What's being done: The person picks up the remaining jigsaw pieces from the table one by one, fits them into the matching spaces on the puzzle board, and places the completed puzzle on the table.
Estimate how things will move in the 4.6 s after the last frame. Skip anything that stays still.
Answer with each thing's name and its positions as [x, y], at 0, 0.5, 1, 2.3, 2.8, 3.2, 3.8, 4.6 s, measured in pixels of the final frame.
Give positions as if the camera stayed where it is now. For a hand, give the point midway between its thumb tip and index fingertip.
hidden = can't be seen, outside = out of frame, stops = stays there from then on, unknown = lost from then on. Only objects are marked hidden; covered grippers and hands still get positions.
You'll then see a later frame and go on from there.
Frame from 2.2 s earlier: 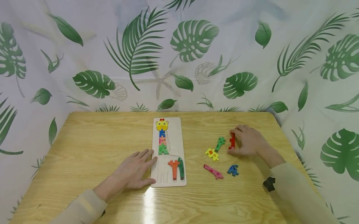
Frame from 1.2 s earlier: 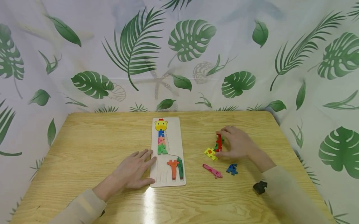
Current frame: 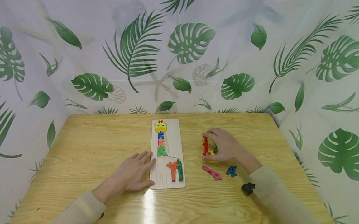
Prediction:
long red jigsaw piece: [206, 146] [200, 144] [194, 143] [178, 145] [175, 145] [173, 144] [171, 144] [169, 144]
right hand: [206, 144] [201, 142] [195, 141] [181, 143] [177, 143] [176, 142] [174, 141] [172, 142]

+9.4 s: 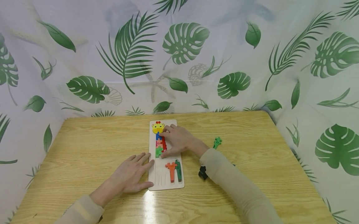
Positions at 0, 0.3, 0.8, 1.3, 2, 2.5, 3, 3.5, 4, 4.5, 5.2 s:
right hand: [167, 142] [167, 143] [167, 142] [169, 140] [175, 140] [178, 141] [183, 144] [190, 147] [196, 149] [203, 151] [209, 151]

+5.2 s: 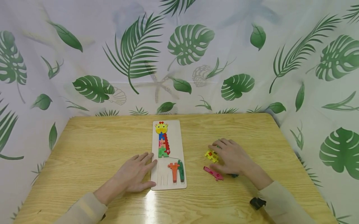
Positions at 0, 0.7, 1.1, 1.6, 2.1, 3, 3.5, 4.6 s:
yellow jigsaw piece with orange spots: [211, 156] [211, 156] [211, 156] [211, 156] [211, 157] [206, 157] [203, 158] [192, 160]
right hand: [212, 152] [214, 152] [215, 153] [215, 153] [214, 153] [211, 154] [207, 154] [197, 156]

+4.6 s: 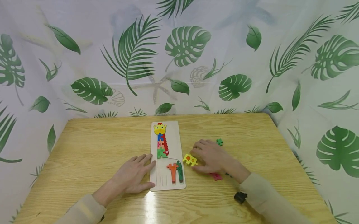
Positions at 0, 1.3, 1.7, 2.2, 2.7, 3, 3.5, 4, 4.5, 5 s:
yellow jigsaw piece with orange spots: [190, 160] [179, 162] [175, 162] [173, 162] [170, 161] [169, 161] [167, 160] [165, 161] stops
right hand: [196, 156] [186, 159] [182, 159] [179, 158] [178, 157] [176, 157] [174, 156] [172, 156] stops

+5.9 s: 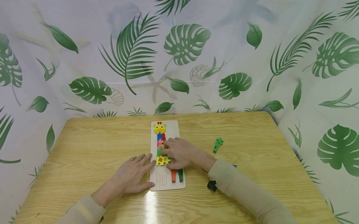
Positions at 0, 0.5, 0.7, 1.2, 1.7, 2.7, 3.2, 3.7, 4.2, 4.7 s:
right hand: [170, 156] [170, 155] [169, 155] [169, 154] [173, 153] [186, 148] [193, 148] [202, 148] [210, 152] [215, 155]

